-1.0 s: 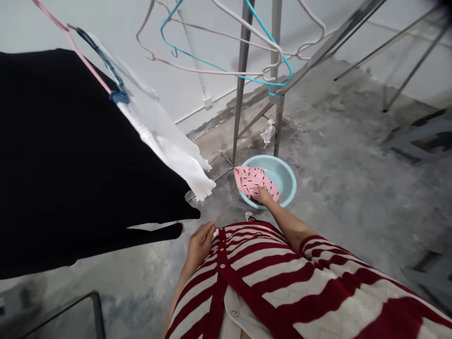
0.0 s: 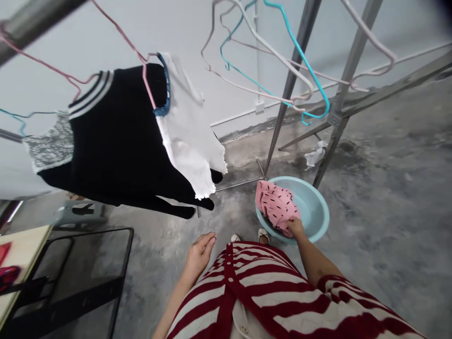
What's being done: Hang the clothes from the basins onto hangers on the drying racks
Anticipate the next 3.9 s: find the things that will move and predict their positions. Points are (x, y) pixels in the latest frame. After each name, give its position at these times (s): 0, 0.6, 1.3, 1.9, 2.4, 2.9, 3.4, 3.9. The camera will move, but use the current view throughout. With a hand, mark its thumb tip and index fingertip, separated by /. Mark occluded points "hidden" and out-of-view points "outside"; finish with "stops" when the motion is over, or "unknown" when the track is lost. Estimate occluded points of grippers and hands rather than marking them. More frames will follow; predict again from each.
white top with blue trim on a pink hanger: (187, 127) (187, 127) (187, 127) (176, 149) (158, 163) (110, 168) stops
black sweater with striped collar on a pink hanger: (117, 141) (117, 141) (117, 141) (146, 198) (135, 192) (13, 199) stops
white hanger: (254, 61) (254, 61) (254, 61) (254, 61) (254, 61) (254, 61) (230, 48) (290, 18)
teal hanger: (277, 71) (277, 71) (277, 71) (277, 71) (277, 71) (277, 71) (259, 36) (299, 37)
dusty pink hanger: (325, 52) (325, 52) (325, 52) (325, 52) (325, 52) (325, 52) (325, 52) (313, 6)
left hand: (213, 239)/(216, 235) (140, 219)/(141, 210) (98, 178)/(81, 168) (100, 153)/(75, 137) (94, 142)/(96, 134) (61, 158)/(30, 139) (142, 219)/(141, 206) (169, 224)/(171, 214)

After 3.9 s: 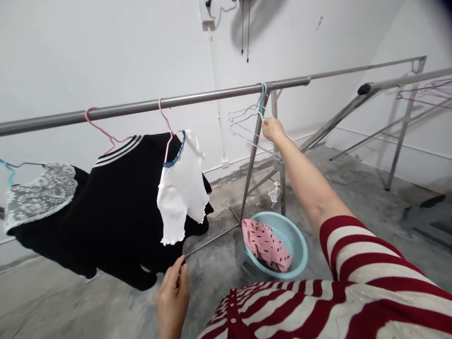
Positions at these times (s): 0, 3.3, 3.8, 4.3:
pink sweater with black dashes: (266, 245) (284, 189) (208, 261) (171, 327)
left hand: (184, 267)/(183, 256) (213, 268)/(212, 262) (72, 329)/(86, 327) (222, 286)/(218, 307)

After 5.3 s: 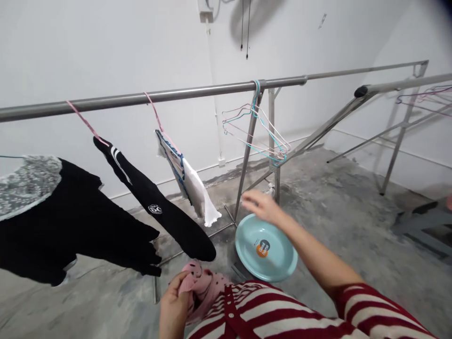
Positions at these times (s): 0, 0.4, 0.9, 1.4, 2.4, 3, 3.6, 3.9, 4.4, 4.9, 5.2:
pink sweater with black dashes: (203, 290) (198, 304) (203, 300) (186, 305) (145, 291) (182, 278) (174, 282) (190, 285) (180, 289) (172, 288) (178, 275)
white hanger: (254, 129) (251, 127) (246, 117) (266, 203) (203, 272) (243, 247) (240, 250) (228, 259) (209, 248) (169, 246) (167, 248)
left hand: (187, 284)/(190, 275) (185, 294)/(187, 280) (184, 307)/(190, 286) (163, 286)/(162, 278) (180, 268)/(181, 261) (147, 285)/(150, 265) (120, 269)/(128, 260) (202, 274)/(189, 266) (174, 266)/(168, 262) (130, 277)/(131, 271) (126, 278)/(121, 277)
right hand: (245, 204)/(241, 201) (269, 134)/(268, 128) (274, 121)/(273, 124) (274, 214)/(270, 205) (192, 271)/(188, 271) (241, 245)/(234, 245) (241, 242)/(234, 245) (226, 255)/(217, 258) (223, 260)/(217, 250) (224, 242)/(223, 238) (228, 224)/(229, 223)

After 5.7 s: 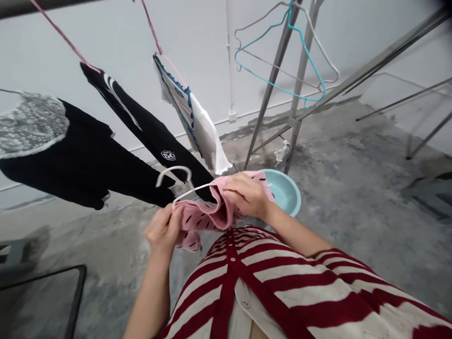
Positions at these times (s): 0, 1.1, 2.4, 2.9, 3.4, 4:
pink sweater with black dashes: (212, 211) (210, 207) (248, 194) (287, 189) (317, 156) (242, 110)
white hanger: (194, 190) (160, 191) (273, 148) (335, 137) (378, 38) (245, 13)
left hand: (178, 208)/(179, 207) (142, 211)/(141, 213) (160, 205)/(161, 208) (192, 194)/(192, 189) (206, 203)/(209, 203) (193, 218)/(197, 219)
right hand: (229, 190)/(226, 186) (275, 170)/(270, 166) (303, 166)/(296, 162) (373, 166)/(375, 154) (404, 121)/(408, 107) (275, 50)/(273, 56)

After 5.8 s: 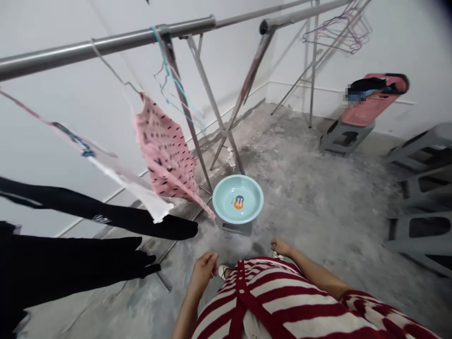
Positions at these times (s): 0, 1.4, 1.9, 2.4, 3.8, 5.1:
left hand: (218, 254)/(219, 260) (321, 139)/(314, 146) (333, 128)/(324, 136) (360, 107)/(352, 116) (358, 86)/(353, 95) (378, 59)/(368, 58)

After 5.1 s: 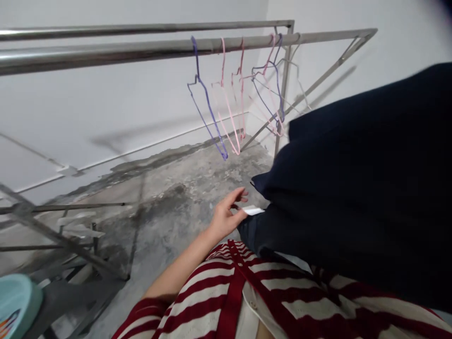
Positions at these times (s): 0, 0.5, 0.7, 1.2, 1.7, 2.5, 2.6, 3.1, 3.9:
navy garment: hidden hidden hidden (115, 261) (133, 286) (135, 247) (139, 237) (152, 236) (135, 250)
purple hanger: (207, 113) (207, 113) (207, 113) (207, 113) (193, 153) (176, 203) (167, 209) (179, 168) (195, 216)

